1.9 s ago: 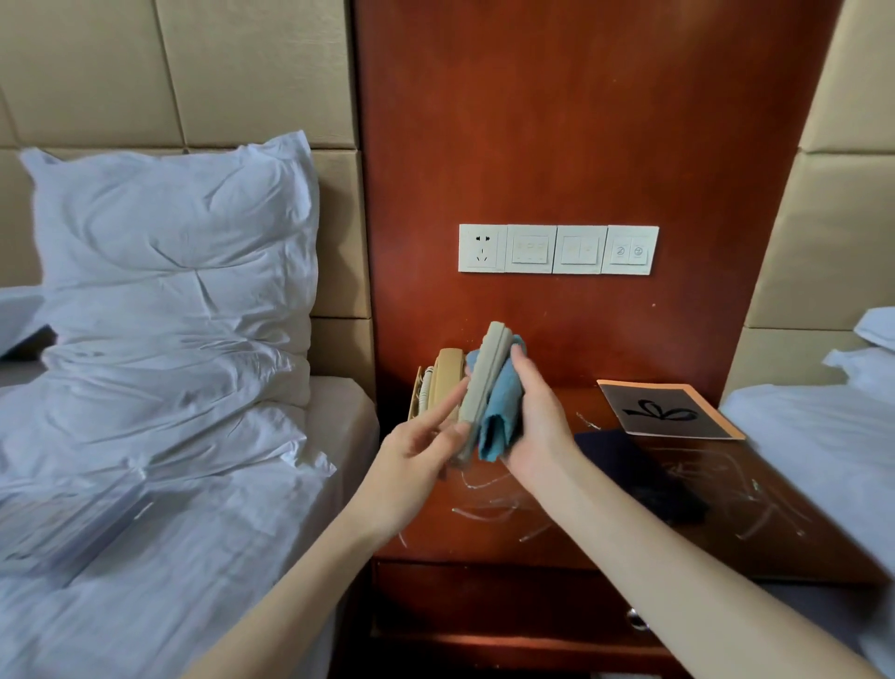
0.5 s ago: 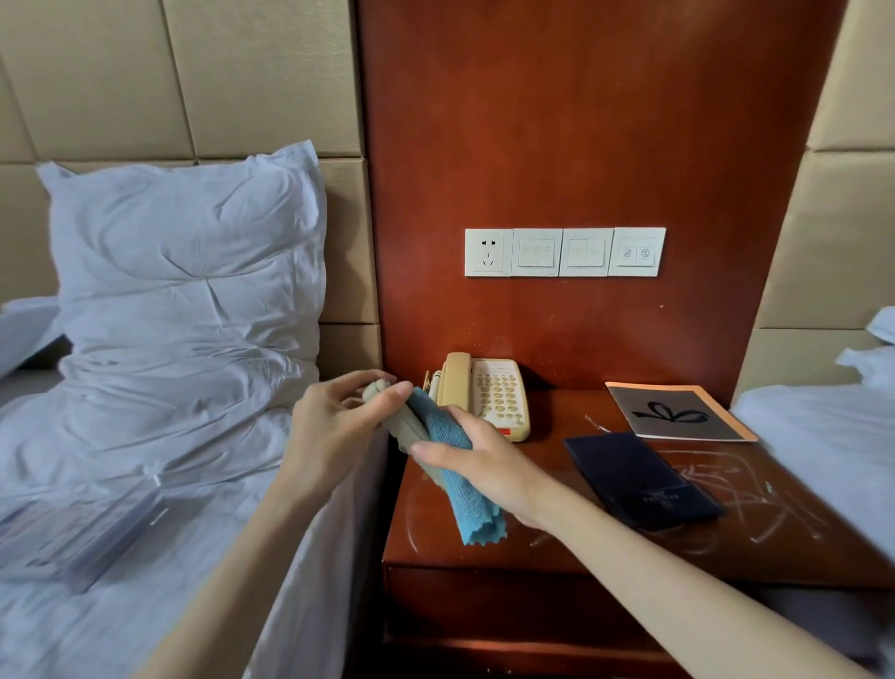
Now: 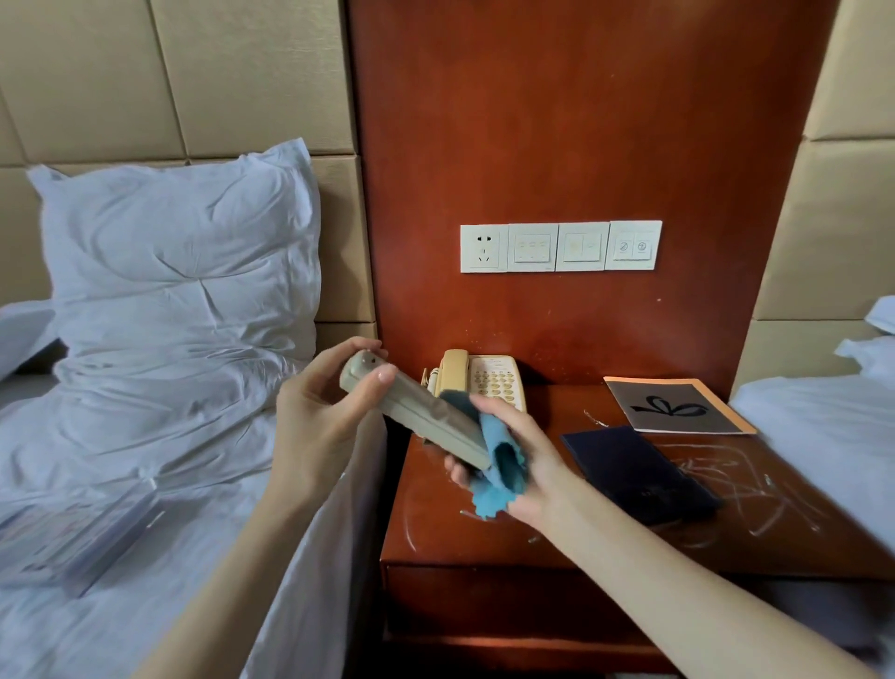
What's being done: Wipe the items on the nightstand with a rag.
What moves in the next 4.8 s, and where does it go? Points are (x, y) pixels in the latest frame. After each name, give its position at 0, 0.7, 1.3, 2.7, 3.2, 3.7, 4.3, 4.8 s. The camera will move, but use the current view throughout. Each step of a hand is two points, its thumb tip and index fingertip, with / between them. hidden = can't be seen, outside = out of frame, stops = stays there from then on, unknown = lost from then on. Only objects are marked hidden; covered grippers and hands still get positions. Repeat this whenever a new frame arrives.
light gray remote control: (417, 409) (506, 421) (534, 419) (24, 499) (18, 544) (31, 540) stops
blue cleaning rag: (496, 459) (572, 405) (559, 409) (403, 455) (411, 457) (421, 459) (601, 438) (748, 453)
left hand: (399, 371)/(386, 351) (502, 467)/(458, 428) (535, 438)/(544, 470) (14, 489)/(61, 516) (4, 524)/(24, 571) (39, 473)/(49, 485) (461, 400)/(462, 396) (632, 482)/(615, 455)
right hand: (460, 398)/(431, 414) (571, 364)/(543, 373) (570, 372)/(560, 364) (405, 429)/(389, 404) (412, 429)/(398, 400) (420, 430)/(412, 402) (604, 412)/(604, 395) (765, 425)/(767, 410)

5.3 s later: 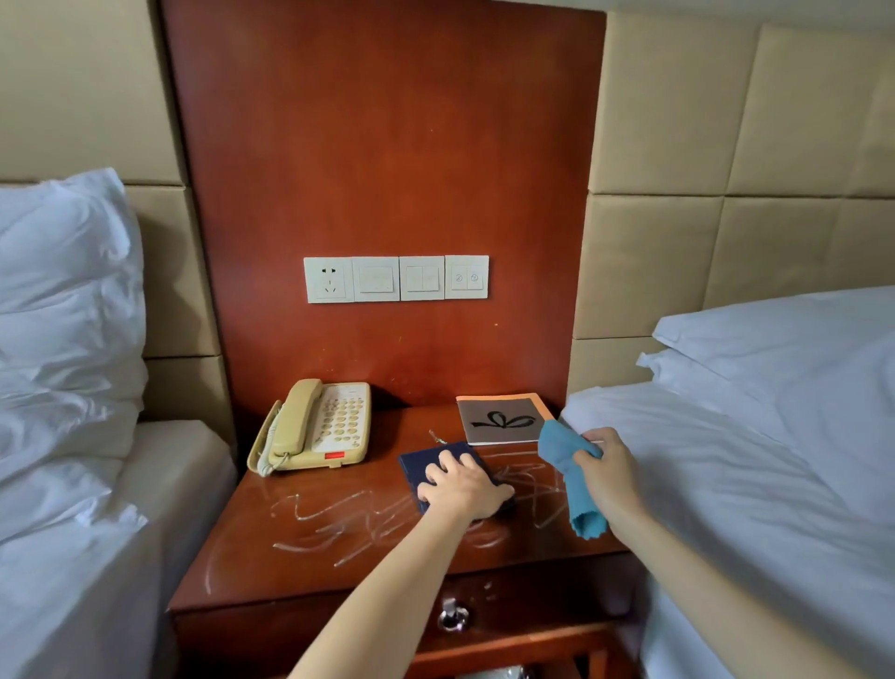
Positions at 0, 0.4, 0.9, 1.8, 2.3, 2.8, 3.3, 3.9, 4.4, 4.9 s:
blue cleaning rag: (573, 473) (593, 478) (577, 472) (434, 452) (302, 423) (255, 439) (219, 476) (308, 437) (199, 500) (302, 442)
dark blue notepad holder: (447, 477) (444, 482) (444, 479) (294, 464) (258, 502) (298, 500) (269, 481) (270, 490) (269, 499) (269, 507)
left hand: (511, 485)/(459, 458) (520, 491)/(466, 464) (512, 488)/(457, 460) (244, 442)/(291, 440) (179, 489)/(257, 471) (193, 484)/(275, 446) (194, 483)/(248, 460) (200, 476)/(272, 452) unknown
right hand: (582, 452)/(584, 443) (603, 460)/(603, 450) (586, 451)/(586, 441) (445, 432)/(444, 416) (304, 440)/(294, 403) (272, 454)/(251, 419) (233, 503)/(203, 465) (313, 447)/(301, 408) (209, 534)/(178, 482) (279, 434)/(306, 390)

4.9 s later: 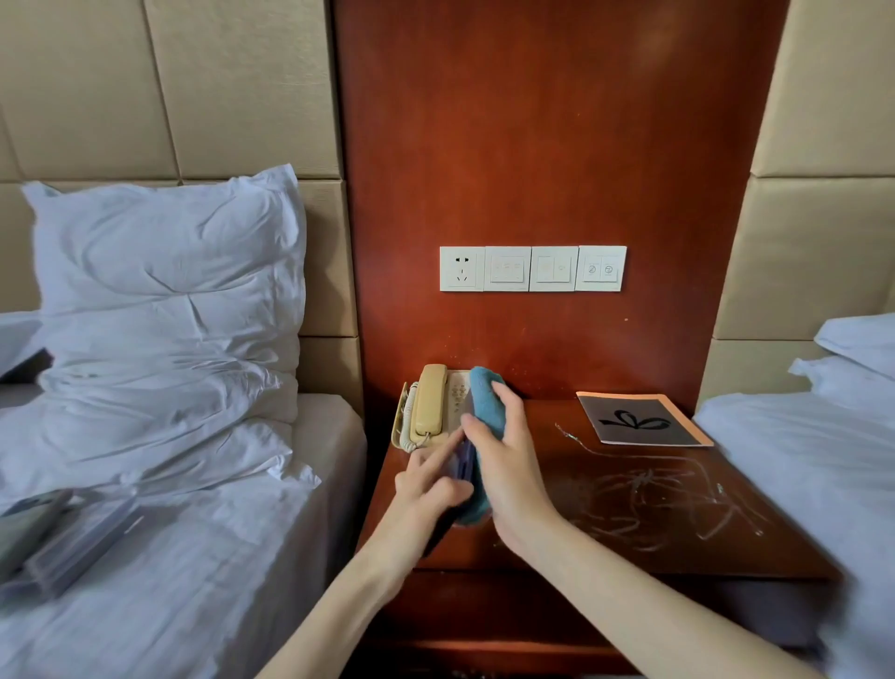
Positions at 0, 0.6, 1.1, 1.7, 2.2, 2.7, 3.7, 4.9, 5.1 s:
blue cleaning rag: (485, 424) (527, 445) (430, 459) (388, 459) (330, 480) (399, 467) (714, 487) (789, 473) (789, 471)
dark blue notepad holder: (454, 483) (467, 463) (423, 455) (197, 427) outside outside hidden hidden hidden
gray and orange booklet with a bow design: (642, 420) (642, 420) (642, 420) (642, 420) (642, 420) (642, 420) (642, 420) (670, 398) (670, 377)
left hand: (480, 479)/(474, 423) (427, 462)/(434, 452) (397, 458)/(415, 434) (139, 440)/(166, 415) outside outside (594, 448)/(591, 437) (628, 392)/(625, 391) (622, 371)/(625, 363)
right hand: (466, 415)/(487, 375) (507, 434)/(525, 405) (446, 489)/(414, 451) (404, 451)/(360, 441) (334, 455)/(293, 444) (402, 439)/(374, 427) (717, 458)/(705, 435) (797, 451)/(800, 429) (798, 448)/(800, 425)

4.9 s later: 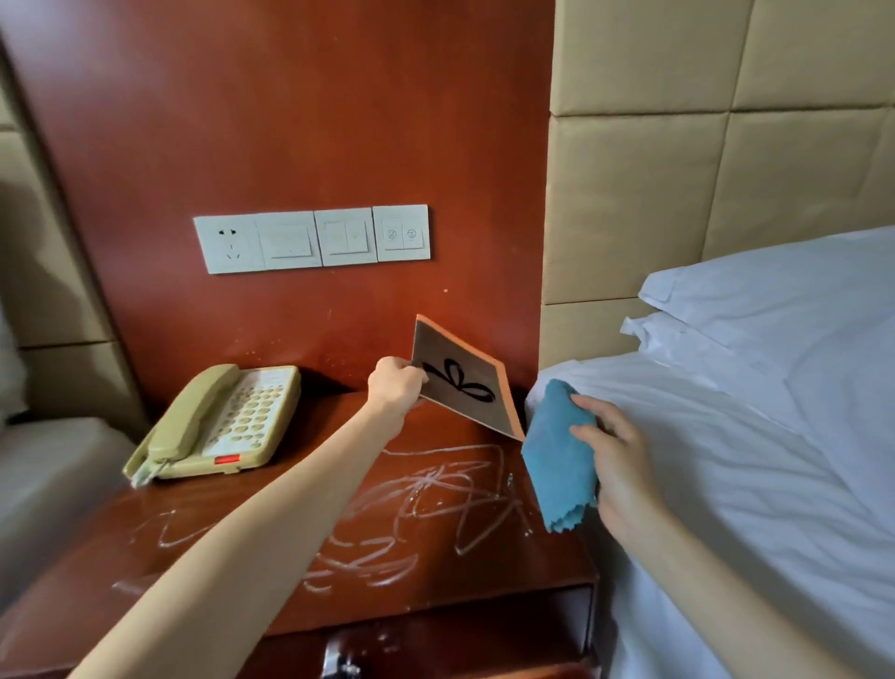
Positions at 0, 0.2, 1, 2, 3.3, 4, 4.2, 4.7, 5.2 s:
blue cleaning rag: (558, 456) (551, 456) (215, 369) (167, 377) (176, 429) outside outside outside (28, 491)
gray and orange booklet with a bow design: (463, 378) (441, 358) (313, 397) (205, 407) outside outside outside outside outside
left hand: (416, 377)/(419, 376) (378, 356)/(385, 345) (163, 443)/(164, 409) outside/(46, 400) outside outside outside outside outside
right hand: (570, 428)/(567, 405) (564, 427)/(560, 400) (215, 405)/(195, 342) (211, 405)/(175, 357) (200, 448)/(179, 416) outside outside outside (28, 461)/(8, 439)

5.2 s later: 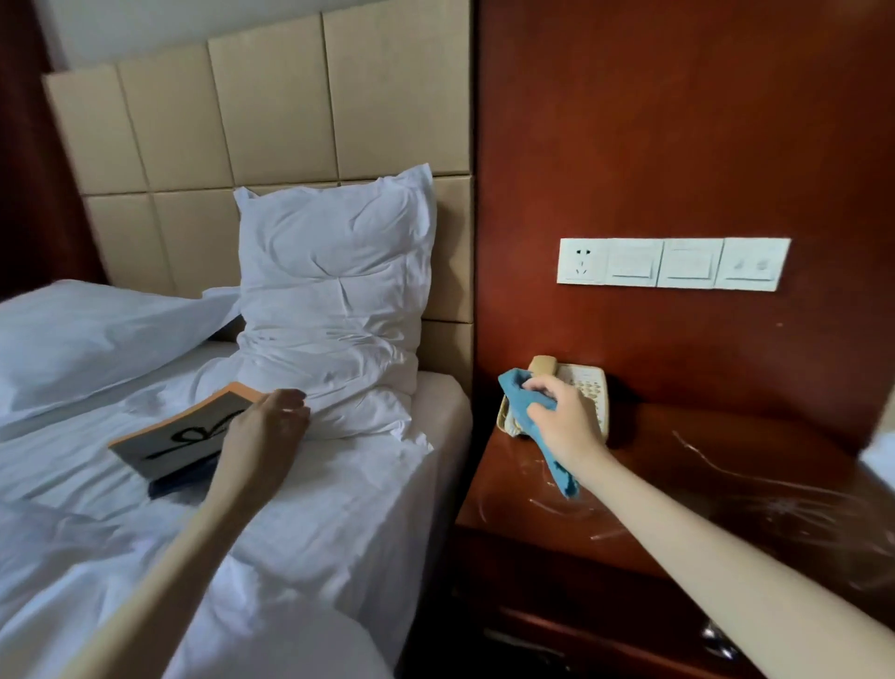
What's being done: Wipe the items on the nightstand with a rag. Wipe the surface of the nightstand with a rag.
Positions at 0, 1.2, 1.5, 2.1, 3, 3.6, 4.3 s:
blue cleaning rag: (531, 423) (791, 447) (786, 458) outside (668, 506) (840, 533) (660, 521)
left hand: (299, 410)/(302, 402) (554, 270)/(544, 262) (542, 302)/(531, 293) (531, 307)/(530, 307) (525, 329)/(521, 320) (525, 350)/(523, 340) (498, 486)/(491, 461)
right hand: (534, 404)/(521, 387) (799, 421)/(786, 401) (792, 435)/(780, 412) outside (662, 520)/(645, 489) (837, 537)/(824, 501) (680, 538)/(637, 508)

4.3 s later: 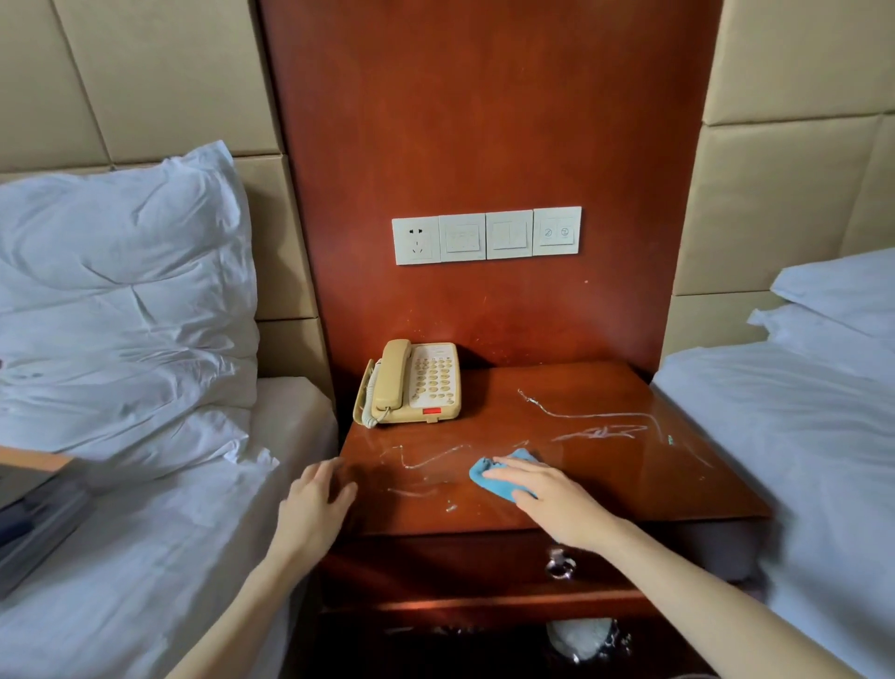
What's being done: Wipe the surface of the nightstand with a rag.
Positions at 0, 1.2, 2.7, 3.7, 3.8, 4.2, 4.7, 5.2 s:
blue cleaning rag: (502, 476) (320, 515) (526, 488) (670, 453) (669, 446) (639, 418) (581, 430) (651, 434)
left hand: (350, 484)/(343, 460) (258, 399)/(271, 381) (371, 511)/(381, 478) (388, 499)/(387, 479) stops
right hand: (519, 486)/(483, 470) (327, 516)/(297, 513) (527, 490)/(500, 466) (672, 454)/(658, 430) (671, 443)/(660, 421) (645, 417)/(636, 397) (581, 437)/(560, 419) (651, 437)/(636, 415)

